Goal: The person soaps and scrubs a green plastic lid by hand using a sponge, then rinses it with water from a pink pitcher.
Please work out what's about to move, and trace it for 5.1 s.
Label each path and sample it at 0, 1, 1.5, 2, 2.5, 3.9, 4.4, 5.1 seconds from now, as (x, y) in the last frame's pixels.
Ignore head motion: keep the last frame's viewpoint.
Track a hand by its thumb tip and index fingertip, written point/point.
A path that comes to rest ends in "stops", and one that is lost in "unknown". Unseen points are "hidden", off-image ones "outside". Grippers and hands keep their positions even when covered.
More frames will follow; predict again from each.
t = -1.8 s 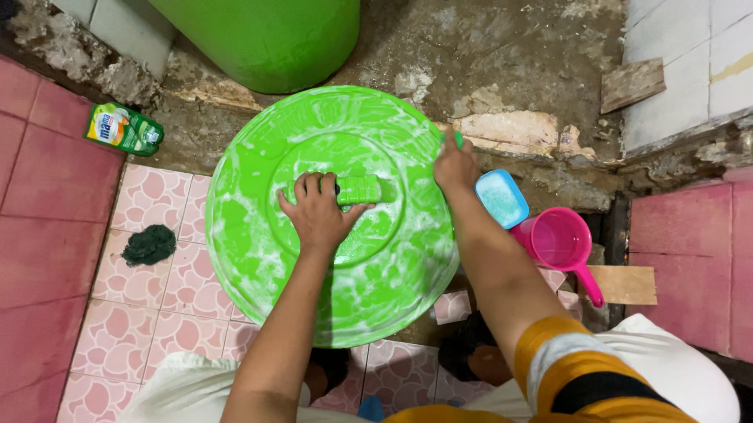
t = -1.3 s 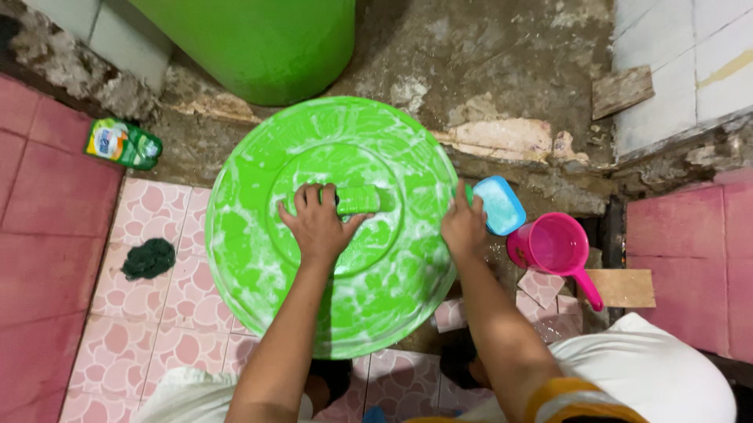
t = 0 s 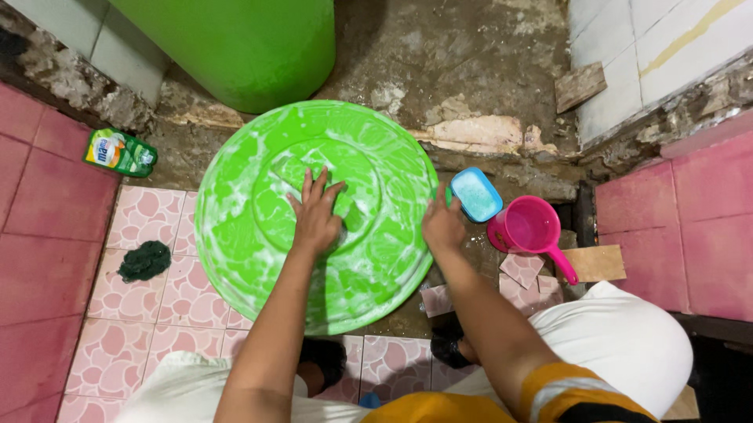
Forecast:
green sponge: (446, 196) (438, 178) (444, 210) (438, 185) (424, 147) (442, 211) (426, 163) (426, 163)
left hand: (334, 216)/(342, 188) (350, 202)/(340, 198) (349, 202)/(340, 197) (347, 203)/(338, 199) (349, 204)/(341, 200) (335, 206)/(306, 167) stops
right hand: (429, 204)/(443, 182) (421, 185)/(430, 163) (429, 216)/(437, 191) (424, 197)/(431, 174) (415, 158)/(421, 138) (426, 217)/(437, 196) (415, 175)/(421, 152) (416, 172)/(422, 152)

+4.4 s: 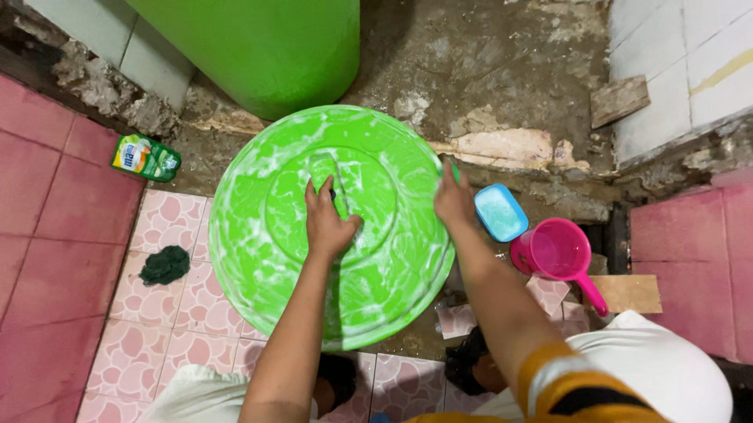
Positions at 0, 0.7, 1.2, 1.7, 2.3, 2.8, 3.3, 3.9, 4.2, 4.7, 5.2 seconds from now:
round green plastic lid: (332, 223) (332, 226) (336, 225) (355, 226) (360, 226) (360, 226) (351, 232) (341, 254) (374, 250) (474, 266) (539, 249)
green sponge: (453, 174) (453, 172) (461, 209) (488, 194) (485, 209) (495, 208) (505, 207) stops
left hand: (354, 216)/(328, 176) (355, 216)/(329, 176) (356, 212)/(330, 176) (402, 201)/(382, 169) (495, 207)/(491, 207) (486, 196)/(484, 188) (356, 217)/(321, 194) (357, 232)/(325, 203) (373, 237)/(338, 207) (446, 222)/(421, 180) (488, 202)/(467, 153)
right hand: (441, 185)/(449, 162) (442, 183)/(449, 162) (460, 222)/(472, 200) (489, 208)/(511, 183) (502, 213)/(507, 207) (482, 179)/(479, 184) (459, 187)/(451, 200) (476, 197)/(459, 206) (516, 191)/(496, 195) (618, 203)/(591, 195) (671, 200)/(637, 189)

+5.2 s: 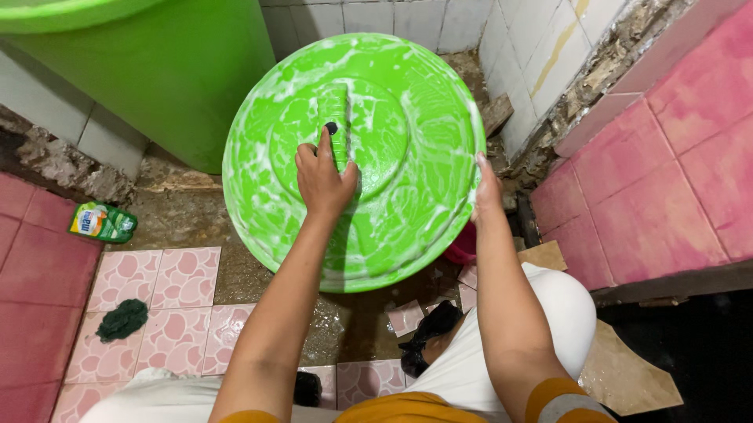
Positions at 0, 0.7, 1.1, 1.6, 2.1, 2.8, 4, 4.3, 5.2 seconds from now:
round green plastic lid: (354, 161) (334, 161) (388, 96) (396, 77) (382, 93) (338, 131) (259, 202) (254, 198) (253, 200)
left hand: (350, 166)/(323, 129) (345, 168)/(318, 133) (358, 165)/(316, 122) (364, 137)/(323, 115) (377, 146)/(348, 132) (306, 207)/(297, 192) (183, 278)/(149, 276) (186, 279)/(144, 276) (187, 275)/(144, 286)
right hand: (481, 155)/(466, 156) (460, 163)/(442, 163) (505, 149)/(492, 145) (461, 153)/(466, 156) (389, 194)/(412, 193) (424, 197)/(430, 186) (393, 197)/(397, 180) stops

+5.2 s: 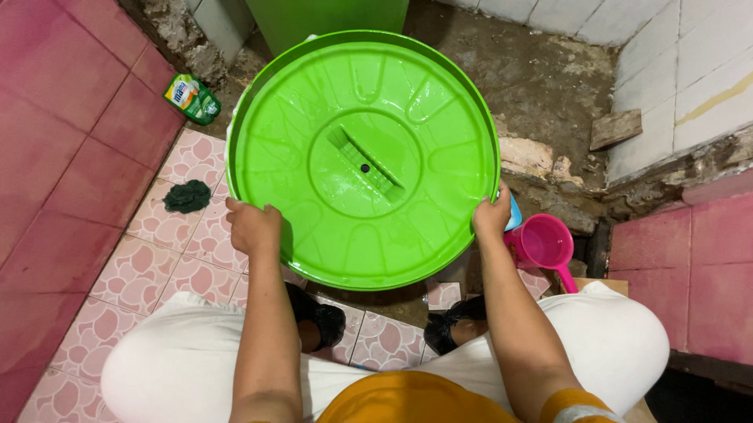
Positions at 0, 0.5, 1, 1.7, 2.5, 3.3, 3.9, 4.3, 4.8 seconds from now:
round green plastic lid: (364, 161) (363, 161) (365, 161) (387, 157) (393, 142) (362, 154) (374, 155) stops
green sponge: (497, 210) (497, 210) (497, 210) (491, 211) (491, 214) (509, 116) (401, 141) (357, 125) (399, 143)
left hand: (267, 206)/(227, 202) (322, 199)/(306, 177) (392, 223)/(383, 195) (526, 190)/(532, 163) (520, 187)/(523, 152) (412, 178)/(398, 146) (385, 183)/(362, 150) (386, 186)/(353, 151) (384, 186)/(351, 151)
right hand: (487, 195)/(498, 179) (473, 196)/(511, 177) (515, 192)/(532, 188) (504, 217)/(511, 206) (490, 221)/(506, 215) (518, 118)/(523, 109) (392, 153)/(397, 125) (355, 134)/(354, 107) (382, 146)/(387, 119)

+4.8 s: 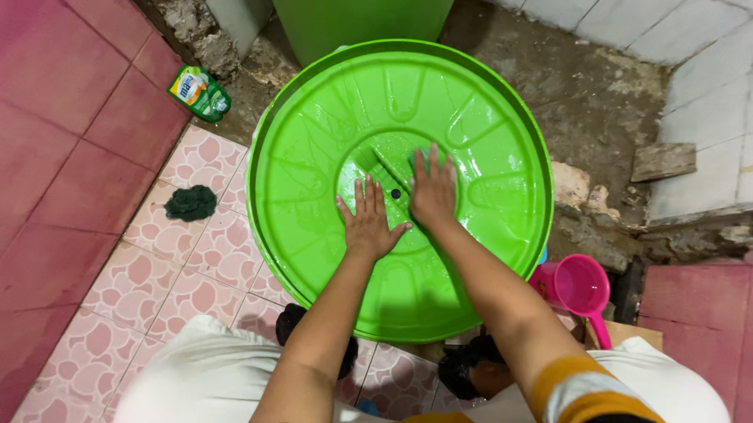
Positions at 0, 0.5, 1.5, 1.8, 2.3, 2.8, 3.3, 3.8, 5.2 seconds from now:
green sponge: (426, 168) (433, 185) (409, 148) (422, 150) (403, 142) (452, 184) (401, 139) (440, 152) (397, 143)
right hand: (410, 179)/(417, 150) (421, 204)/(430, 173) (398, 164)/(403, 136) (417, 165)/(417, 137) (402, 152)/(401, 126) (441, 194)/(448, 166) (393, 159)/(387, 131) (424, 166)/(435, 139) (397, 163)/(387, 134)

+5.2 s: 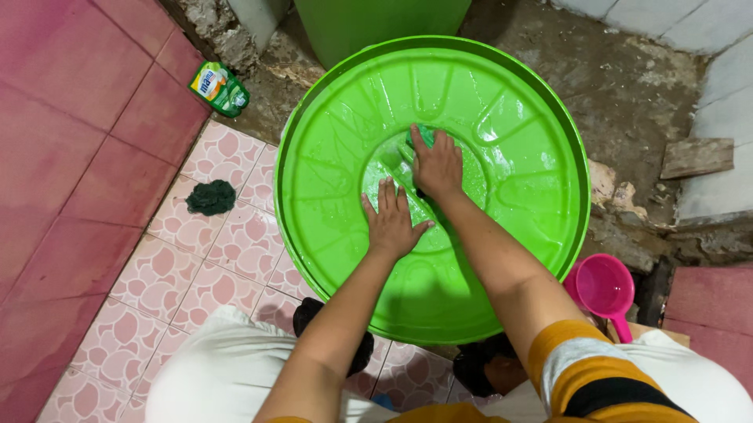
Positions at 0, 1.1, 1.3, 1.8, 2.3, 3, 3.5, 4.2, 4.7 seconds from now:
green sponge: (421, 137) (397, 150) (393, 150) (392, 158) (410, 169) (397, 189) (394, 161) (397, 167) hidden
left hand: (433, 223)/(397, 185) (426, 264)/(432, 221) (426, 265)/(431, 221) (425, 266)/(430, 222) (413, 193)/(424, 162) (397, 209)/(396, 169) (390, 174)/(389, 139) (402, 175)/(401, 147) (395, 175)/(394, 145)
right hand: (421, 158)/(412, 128) (394, 170)/(387, 143) (393, 165)/(389, 138) (396, 178)/(394, 145) (416, 205)/(444, 167) (421, 199)/(440, 165) (428, 196)/(436, 167) (428, 198)/(435, 169) (436, 198)/(433, 170)

